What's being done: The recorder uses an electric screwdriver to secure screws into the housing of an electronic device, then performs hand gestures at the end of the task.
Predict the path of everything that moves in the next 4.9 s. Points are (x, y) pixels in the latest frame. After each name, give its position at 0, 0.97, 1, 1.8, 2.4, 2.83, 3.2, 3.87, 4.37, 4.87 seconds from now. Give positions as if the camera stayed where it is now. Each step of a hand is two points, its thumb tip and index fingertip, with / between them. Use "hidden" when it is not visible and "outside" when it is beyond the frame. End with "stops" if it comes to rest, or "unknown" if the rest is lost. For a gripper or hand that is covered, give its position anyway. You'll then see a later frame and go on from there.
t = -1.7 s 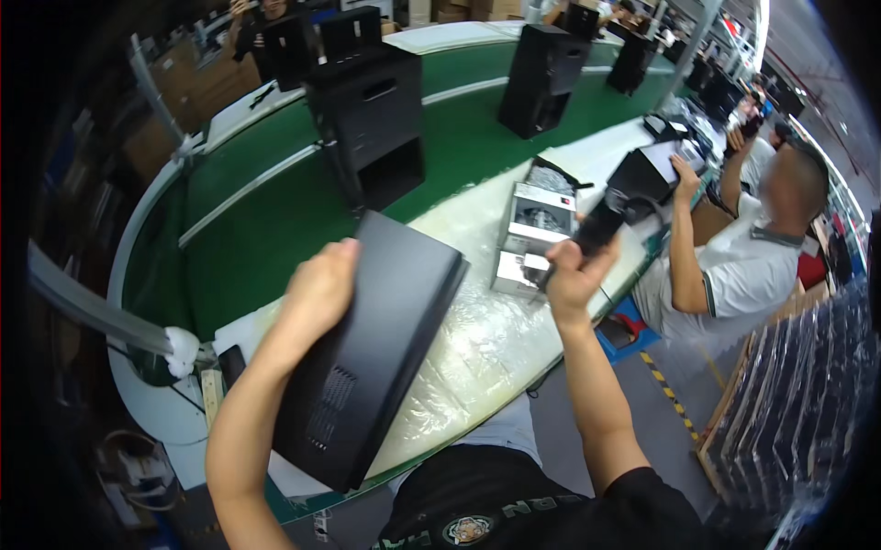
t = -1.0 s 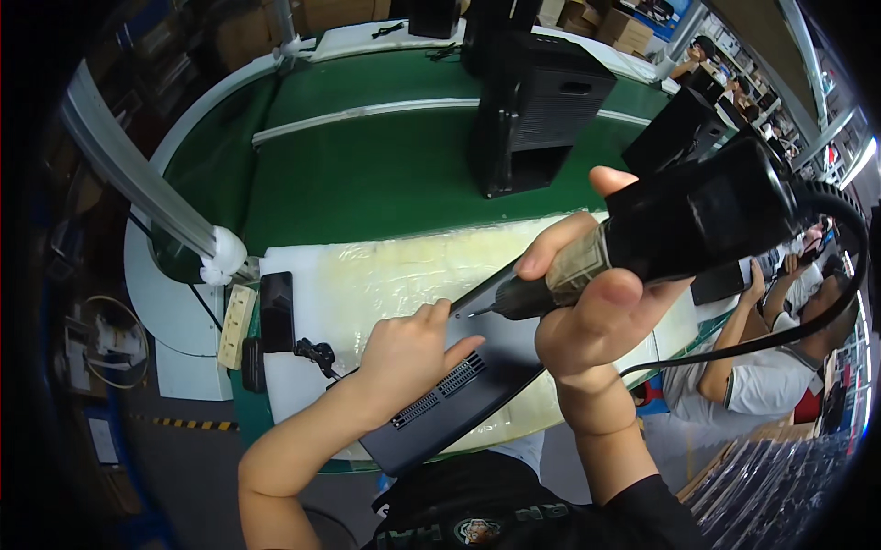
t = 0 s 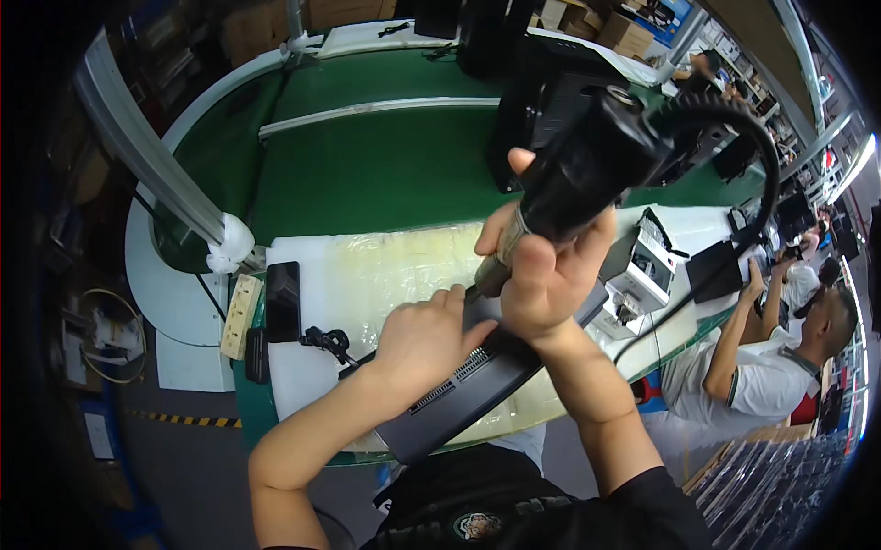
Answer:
black corded electric screwdriver: (557, 199) (699, 314) (700, 311) (698, 324) (533, 300) (488, 293) (504, 248) (685, 305) (685, 344) (510, 341)
black speaker with power cord: (475, 364) (506, 308) (505, 307) (514, 313) (498, 322) (490, 326) (494, 355) (518, 303) (519, 313) (516, 294)
left hand: (486, 331)/(456, 298) (396, 374)/(380, 339) (397, 374)/(381, 338) (419, 377)/(400, 346) (436, 375)/(414, 346) (439, 373)/(415, 345) (432, 373)/(408, 340) (414, 374)/(397, 336) (441, 372)/(416, 343) (458, 368)/(428, 341)
right hand: (536, 257)/(581, 166) (686, 312)/(716, 310) (689, 309)/(717, 307) (711, 326)/(725, 302) (445, 377)/(492, 216) (432, 387)/(457, 225) (484, 349)/(531, 190) (669, 301)/(699, 294) (720, 393)/(682, 249) (450, 422)/(478, 253)

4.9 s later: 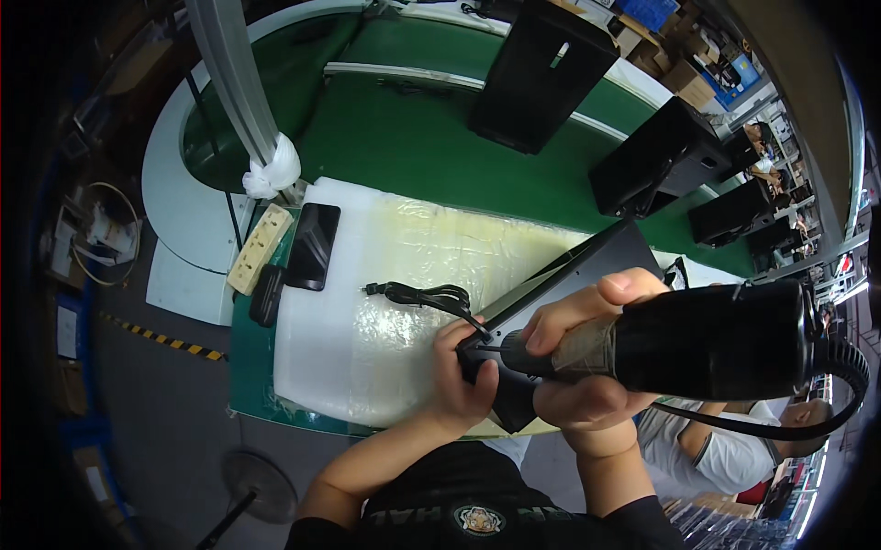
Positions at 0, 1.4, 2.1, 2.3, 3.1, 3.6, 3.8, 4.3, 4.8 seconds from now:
black corded electric screwdriver: (647, 344) (646, 355) (562, 350) (559, 348) (563, 351) (572, 302) stops
black speaker with power cord: (562, 302) (450, 241) (511, 95) stops
left hand: (491, 359)/(469, 325) (340, 273)/(361, 257) (430, 39)/(431, 47) (429, 26)/(428, 32) (463, 271)/(469, 268) (464, 269)/(470, 267) (452, 254)/(459, 250) (438, 243)/(444, 242) (437, 239)/(442, 236)
right hand: (603, 411)/(608, 258) (655, 355)/(634, 336) (566, 340)/(551, 329) (563, 338)/(547, 328) (565, 338)/(551, 331) (572, 293)/(580, 281) (576, 305)/(583, 292) (577, 301)/(575, 295) (578, 298)/(576, 291)

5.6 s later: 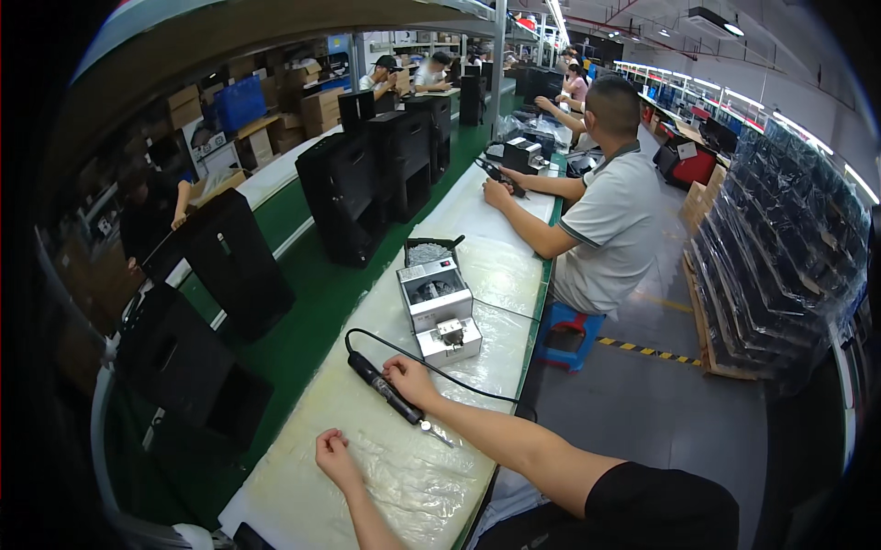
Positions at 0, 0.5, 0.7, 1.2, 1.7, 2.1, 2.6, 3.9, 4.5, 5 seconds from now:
left hand: (333, 439)/(337, 433) (357, 432)/(361, 425) (359, 431)/(363, 424) (356, 433)/(359, 427) (302, 445)/(304, 440) (300, 449)/(303, 444) (298, 459)/(299, 451) (309, 449)/(315, 443) stops
right hand: (392, 369)/(386, 368) (392, 370)/(387, 367) (393, 376)/(387, 369) (391, 388)/(381, 363) (298, 434)/(292, 430) (295, 443)/(288, 446) (294, 445)/(289, 449) (303, 436)/(297, 441) stops

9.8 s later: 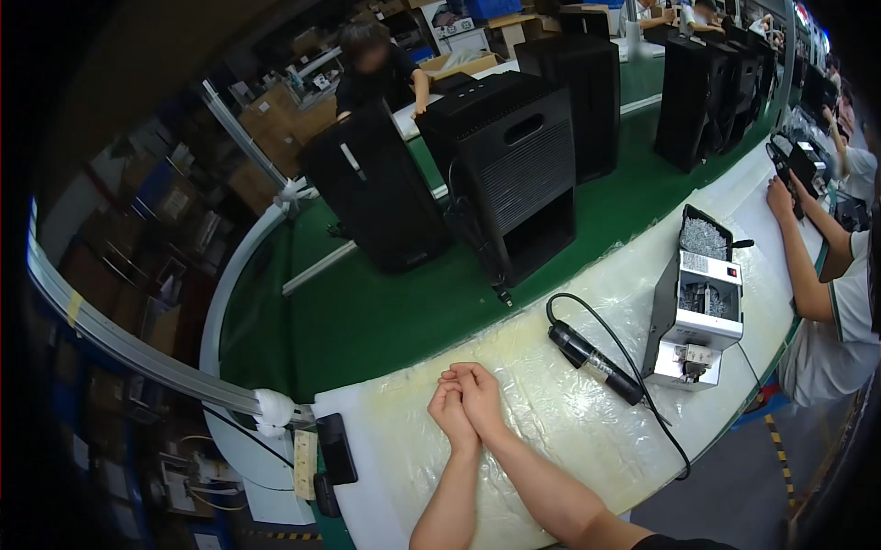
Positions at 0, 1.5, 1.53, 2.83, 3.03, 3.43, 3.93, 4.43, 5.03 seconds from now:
black corded electric screwdriver: (596, 364) (596, 364) (596, 364) (624, 392) (746, 379) (757, 334) (779, 478) (713, 513) (630, 499)
black speaker with power cord: (376, 188) (420, 288) (404, 303) (452, 517) (471, 523) (487, 511) (480, 516) stops
left hand: (457, 390)/(467, 391) (343, 246)/(343, 277) (319, 272)/(325, 303) (306, 454)/(330, 464) (513, 493)/(504, 443) (563, 488)/(554, 426) stops
right hand: (461, 369)/(450, 370) (495, 342)/(494, 333) (496, 341)/(496, 331) (614, 390)/(634, 349) (739, 362)/(756, 332) (744, 311)/(782, 293) unknown

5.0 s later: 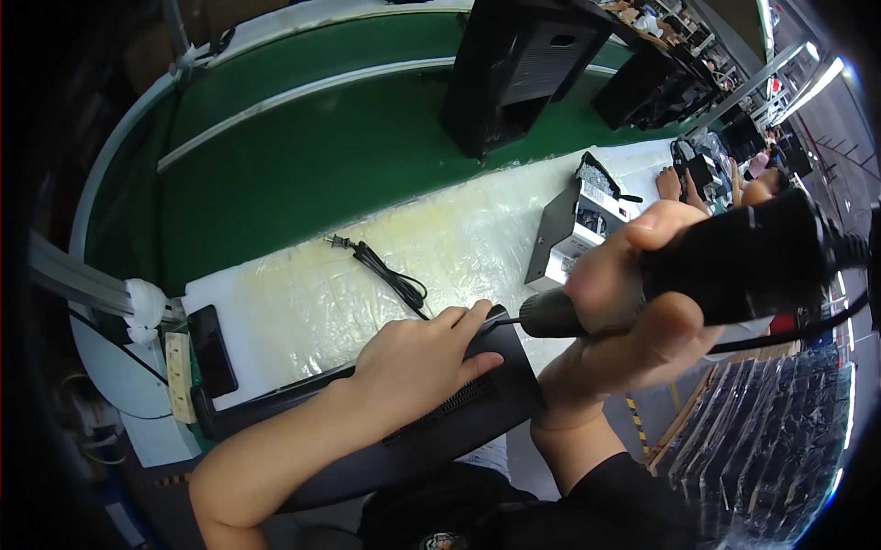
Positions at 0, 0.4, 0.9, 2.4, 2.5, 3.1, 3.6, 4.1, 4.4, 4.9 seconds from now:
black corded electric screwdriver: (674, 279) (718, 278) (660, 267) (292, 325) (319, 331) (665, 232) (751, 216) hidden hidden hidden
black speaker with power cord: (385, 417) (388, 405) (375, 403) (360, 420) (360, 422) (349, 389) (499, 329) (495, 328) (499, 329) (503, 328)
left hand: (496, 365)/(478, 305) (484, 357)/(471, 300) (379, 404)/(354, 349) (329, 412)/(302, 380) (322, 412)/(297, 380) (125, 349)/(179, 381) (624, 235)/(558, 173) (640, 250)/(571, 190) (641, 251)/(569, 196) (635, 241)/(567, 188)
right hand: (715, 324)/(720, 173) (746, 255)/(761, 236) (659, 244)/(686, 236) (228, 471)/(224, 248) (237, 490)/(236, 235) (661, 217)/(692, 211) (772, 197)/(780, 187) unknown

